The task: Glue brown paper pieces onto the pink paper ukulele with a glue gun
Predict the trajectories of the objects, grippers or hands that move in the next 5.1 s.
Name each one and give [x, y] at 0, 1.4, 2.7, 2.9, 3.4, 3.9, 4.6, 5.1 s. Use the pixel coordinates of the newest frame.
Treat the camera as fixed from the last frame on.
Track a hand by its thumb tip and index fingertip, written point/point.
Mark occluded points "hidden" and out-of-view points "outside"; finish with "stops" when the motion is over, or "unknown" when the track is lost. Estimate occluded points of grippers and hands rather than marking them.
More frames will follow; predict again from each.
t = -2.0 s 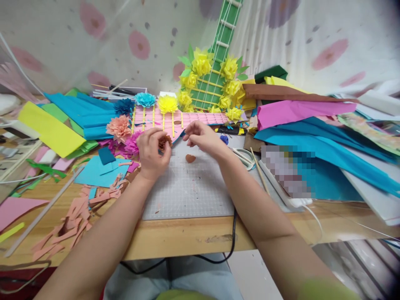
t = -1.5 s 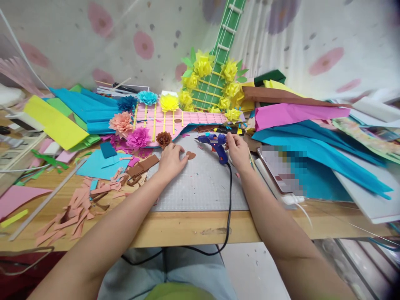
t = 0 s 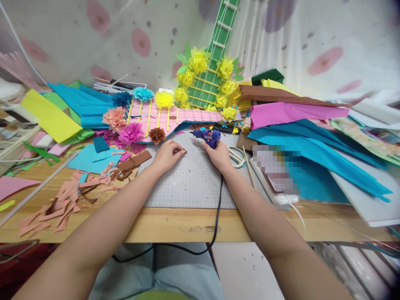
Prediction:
small brown paper piece: [177, 151] [179, 144] [178, 145] [178, 145] [178, 146] [177, 143] [170, 135] [177, 133]
left hand: [184, 152]/[183, 154] [179, 146]/[172, 139] [182, 147]/[171, 139] [182, 147]/[171, 139] [181, 149]/[173, 140] [178, 144]/[167, 139] [173, 136]/[160, 139] [151, 129]/[141, 123]
right hand: [201, 142]/[206, 144] [202, 139]/[204, 139] [201, 148]/[210, 156] [201, 148]/[210, 156] [201, 147]/[210, 155] [200, 138]/[206, 143] [173, 137]/[177, 138] [175, 133]/[180, 134]

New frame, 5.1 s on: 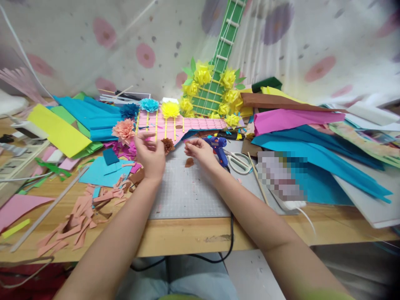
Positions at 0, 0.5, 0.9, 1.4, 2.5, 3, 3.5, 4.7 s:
small brown paper piece: [186, 143] [181, 142] [175, 147] [172, 149] [174, 147] [174, 145] [175, 145] hidden
left hand: [163, 141]/[153, 136] [172, 145]/[167, 129] [167, 145]/[159, 128] [167, 143]/[157, 129] [169, 152]/[165, 130] [166, 152]/[167, 129] [166, 150]/[165, 128] [189, 165]/[186, 165]
right hand: [184, 143]/[189, 144] [182, 145]/[181, 145] [174, 150]/[177, 145] [171, 149]/[176, 145] [174, 145]/[175, 143] [175, 144]/[176, 142] [177, 144]/[177, 140] [209, 150]/[213, 147]

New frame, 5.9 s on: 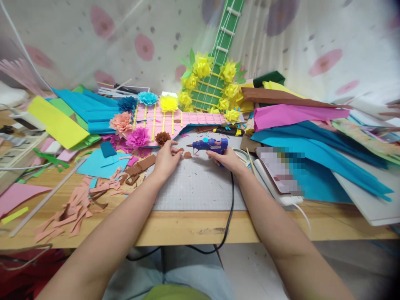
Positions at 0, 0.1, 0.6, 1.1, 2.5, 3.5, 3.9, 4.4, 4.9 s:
small brown paper piece: [180, 150] [180, 150] [179, 150] [180, 150] [180, 151] [180, 150] [181, 151] [155, 127] [122, 119]
left hand: [182, 153]/[179, 146] [182, 152]/[180, 150] [184, 152]/[181, 151] [184, 151]/[181, 151] [185, 152]/[182, 152] [186, 152]/[182, 152] [185, 152]/[183, 152] [152, 128]/[152, 126] [122, 122]/[121, 120]
right hand: [205, 152]/[210, 157] [203, 154]/[208, 156] [201, 155]/[202, 153] [201, 155]/[201, 153] [203, 151]/[208, 155] [202, 154]/[203, 153] [204, 149]/[207, 154] [208, 143]/[212, 149] [208, 144]/[214, 146]

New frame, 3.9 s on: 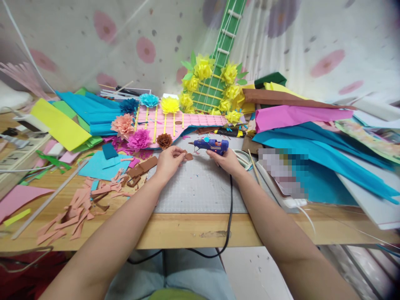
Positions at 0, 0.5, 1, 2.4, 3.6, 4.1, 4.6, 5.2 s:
small brown paper piece: [182, 152] [157, 129] [124, 121] hidden hidden hidden hidden hidden
left hand: [187, 153]/[184, 153] [153, 130]/[154, 127] [123, 124]/[123, 121] [159, 147]/[148, 141] [157, 146]/[151, 140] [153, 141]/[151, 140] [151, 140]/[149, 137] [152, 136]/[154, 134]
right hand: [206, 151]/[209, 156] [210, 144]/[214, 150] [209, 145]/[215, 147] [165, 141]/[170, 126] stops

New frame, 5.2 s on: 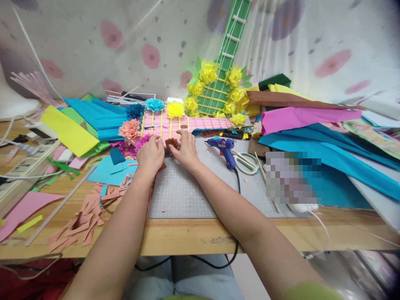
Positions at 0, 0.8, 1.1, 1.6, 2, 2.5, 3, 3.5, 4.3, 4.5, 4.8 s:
blue hot glue gun: [224, 146] [224, 146] [224, 146] [224, 146] [222, 146] [222, 144] [222, 144] [226, 147] [220, 155] stops
left hand: [159, 140]/[160, 139] [159, 142]/[159, 142] [137, 133]/[121, 115] [171, 140]/[171, 138] [195, 163]/[192, 160] [195, 160]/[193, 160] [195, 158]/[193, 158] [190, 157]/[189, 158] stops
right hand: [171, 145]/[175, 133] [170, 144]/[175, 133] [170, 141]/[175, 132] [238, 113]/[233, 117] [227, 144]/[222, 149] [215, 150]/[220, 151] [215, 150]/[219, 149] [217, 153]/[218, 155] [212, 162]/[213, 160] stops

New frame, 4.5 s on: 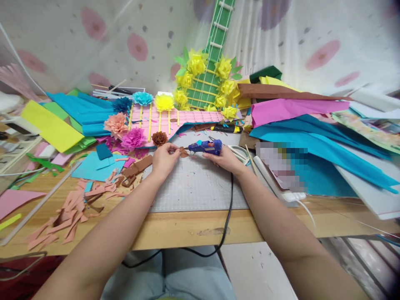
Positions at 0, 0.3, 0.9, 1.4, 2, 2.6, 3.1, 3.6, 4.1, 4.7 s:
blue hot glue gun: [209, 147] [209, 147] [212, 143] [210, 139] [215, 136] stops
small brown paper piece: [182, 150] [182, 150] [185, 150] [174, 141] [137, 123] [157, 137] [165, 138] [172, 136] [171, 140] [172, 146]
left hand: [179, 150]/[179, 151] [179, 151]/[179, 151] [183, 151]/[182, 151] [171, 142]/[170, 141] [134, 128]/[133, 123] [154, 138]/[147, 122] [165, 146]/[163, 127] [153, 131]/[138, 119] [170, 141]/[156, 130] [169, 147]/[166, 131]
right hand: [201, 154]/[203, 153] [202, 154]/[203, 153] [203, 149]/[205, 152] [204, 144]/[208, 145] [212, 138]/[225, 130] [180, 131]/[182, 129] [169, 146]/[166, 138] [173, 137]/[179, 132] [171, 141]/[177, 136] [176, 146]/[173, 145]

